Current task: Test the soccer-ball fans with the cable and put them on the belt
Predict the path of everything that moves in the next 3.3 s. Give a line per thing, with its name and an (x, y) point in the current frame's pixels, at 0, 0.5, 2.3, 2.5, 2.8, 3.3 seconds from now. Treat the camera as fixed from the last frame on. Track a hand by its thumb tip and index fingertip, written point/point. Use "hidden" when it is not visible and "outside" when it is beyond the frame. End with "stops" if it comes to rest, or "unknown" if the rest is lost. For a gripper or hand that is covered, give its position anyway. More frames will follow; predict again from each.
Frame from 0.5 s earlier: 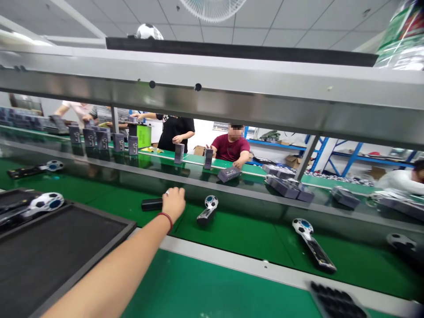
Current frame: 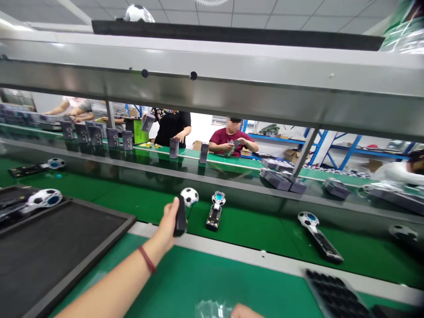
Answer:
soccer-ball fan with black handle: (184, 210) (228, 308) (219, 302) (219, 305) (213, 304) (209, 301)
white charging cable: hidden (272, 306) outside (251, 313) (240, 309) outside
left hand: (177, 201)/(183, 205) (214, 297)/outside (214, 304)/(225, 301) (213, 303)/(227, 302) (210, 310)/(219, 298) (207, 301)/(215, 298)

